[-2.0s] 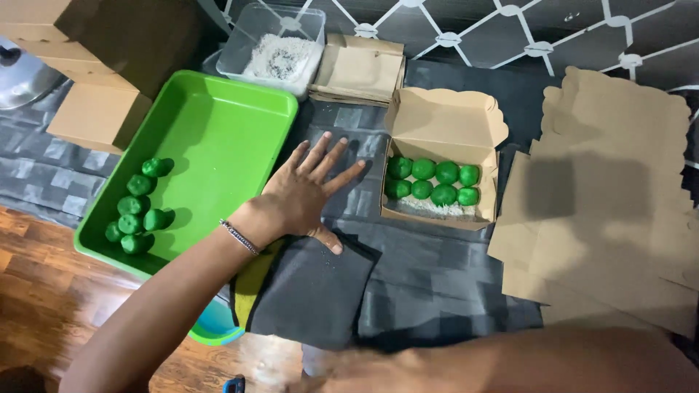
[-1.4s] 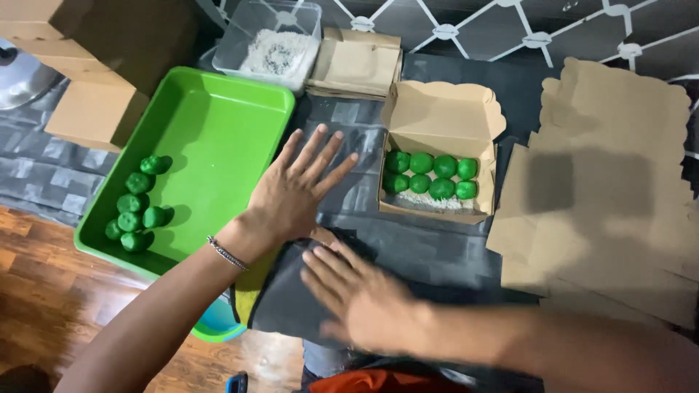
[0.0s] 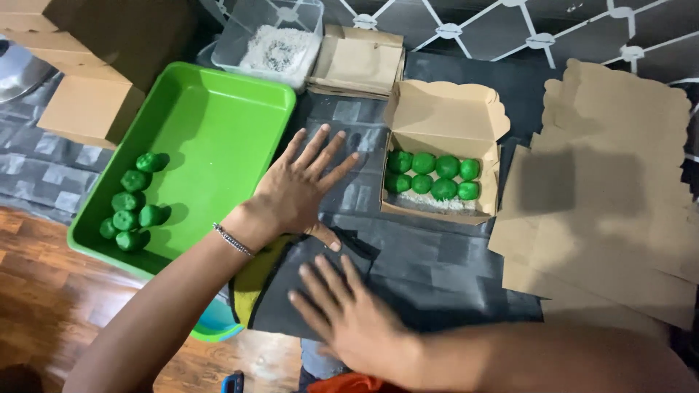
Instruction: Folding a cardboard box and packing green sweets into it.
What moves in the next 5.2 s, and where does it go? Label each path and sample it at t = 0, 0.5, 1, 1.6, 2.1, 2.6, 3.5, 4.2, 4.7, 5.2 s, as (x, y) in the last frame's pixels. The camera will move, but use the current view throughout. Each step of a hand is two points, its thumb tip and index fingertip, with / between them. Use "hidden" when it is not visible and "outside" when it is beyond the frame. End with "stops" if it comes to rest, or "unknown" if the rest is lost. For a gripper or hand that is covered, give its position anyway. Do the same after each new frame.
left hand: (338, 252)/(357, 157) (338, 260)/(354, 160) (338, 252)/(363, 158) (390, 146)/(378, 134) (385, 143)/(382, 144) (378, 131)/(386, 138) (358, 174)/(382, 146) (380, 208)/(382, 167) stops
right hand: (312, 349)/(286, 300) (308, 347)/(295, 335) (317, 372)/(300, 341) (516, 150)/(510, 135) (483, 173)/(507, 135) (500, 139)/(493, 136) (507, 163)/(489, 141) (481, 200)/(473, 162) (484, 222)/(464, 185) (476, 224)/(463, 184)

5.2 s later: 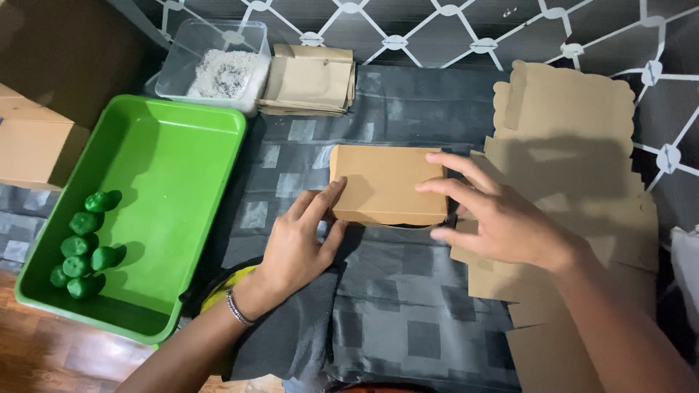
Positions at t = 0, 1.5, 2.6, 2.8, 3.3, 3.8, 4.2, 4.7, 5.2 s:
left hand: (341, 223)/(339, 179) (339, 219)/(334, 177) (330, 216)/(334, 183) (330, 214)/(329, 181) (330, 213)/(325, 180) (333, 222)/(331, 195) (336, 218)/(334, 193) (358, 221)/(332, 194) (419, 212)/(400, 194)
right hand: (437, 232)/(420, 194) (433, 217)/(422, 185) (430, 215)/(414, 183) (431, 213)/(414, 180) (426, 219)/(409, 182) (437, 215)/(413, 186) (438, 216)/(423, 185) (430, 218)/(415, 196) (424, 218)/(422, 182)

